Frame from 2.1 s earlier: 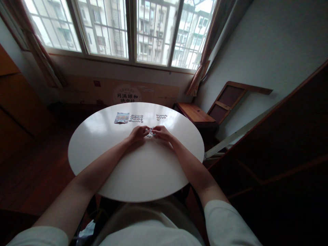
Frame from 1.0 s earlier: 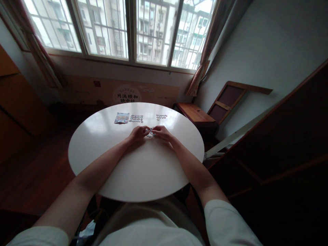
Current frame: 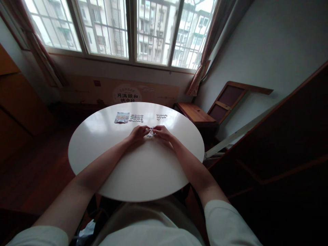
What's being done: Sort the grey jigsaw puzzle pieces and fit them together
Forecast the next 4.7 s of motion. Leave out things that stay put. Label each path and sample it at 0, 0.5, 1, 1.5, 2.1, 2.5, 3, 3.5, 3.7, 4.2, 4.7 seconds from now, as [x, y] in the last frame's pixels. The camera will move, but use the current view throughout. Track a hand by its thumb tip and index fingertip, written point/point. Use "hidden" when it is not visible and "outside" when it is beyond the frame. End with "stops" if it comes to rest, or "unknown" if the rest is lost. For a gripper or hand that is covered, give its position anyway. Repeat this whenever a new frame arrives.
grey jigsaw puzzle piece: [151, 128] [151, 129] [151, 129] [151, 129] [145, 125] [136, 126] [133, 124] [133, 124] stops
left hand: [149, 131]/[150, 130] [150, 131]/[150, 130] [150, 131]/[150, 130] [150, 131]/[150, 131] [145, 127]/[145, 126] [136, 126]/[135, 126] [131, 125]/[133, 125] [131, 126]/[134, 125] [134, 127]/[136, 126] [133, 126]/[137, 127] [133, 126]/[134, 125]

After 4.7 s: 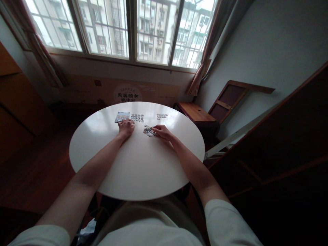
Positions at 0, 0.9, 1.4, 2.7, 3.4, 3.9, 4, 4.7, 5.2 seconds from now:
left hand: [133, 125]/[134, 124] [139, 128]/[139, 125] [139, 128]/[140, 127] [136, 127]/[134, 125] [140, 129]/[140, 127] stops
right hand: [151, 129]/[152, 130] [156, 125]/[155, 126] [158, 130]/[158, 128] stops

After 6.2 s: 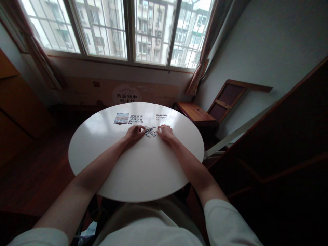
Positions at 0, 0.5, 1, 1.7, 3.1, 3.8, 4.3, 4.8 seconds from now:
right hand: [157, 130]/[157, 129] [157, 130]/[158, 129] [158, 130]/[158, 129] [151, 130]/[151, 126] [151, 128]/[151, 131] [152, 129]/[153, 129] stops

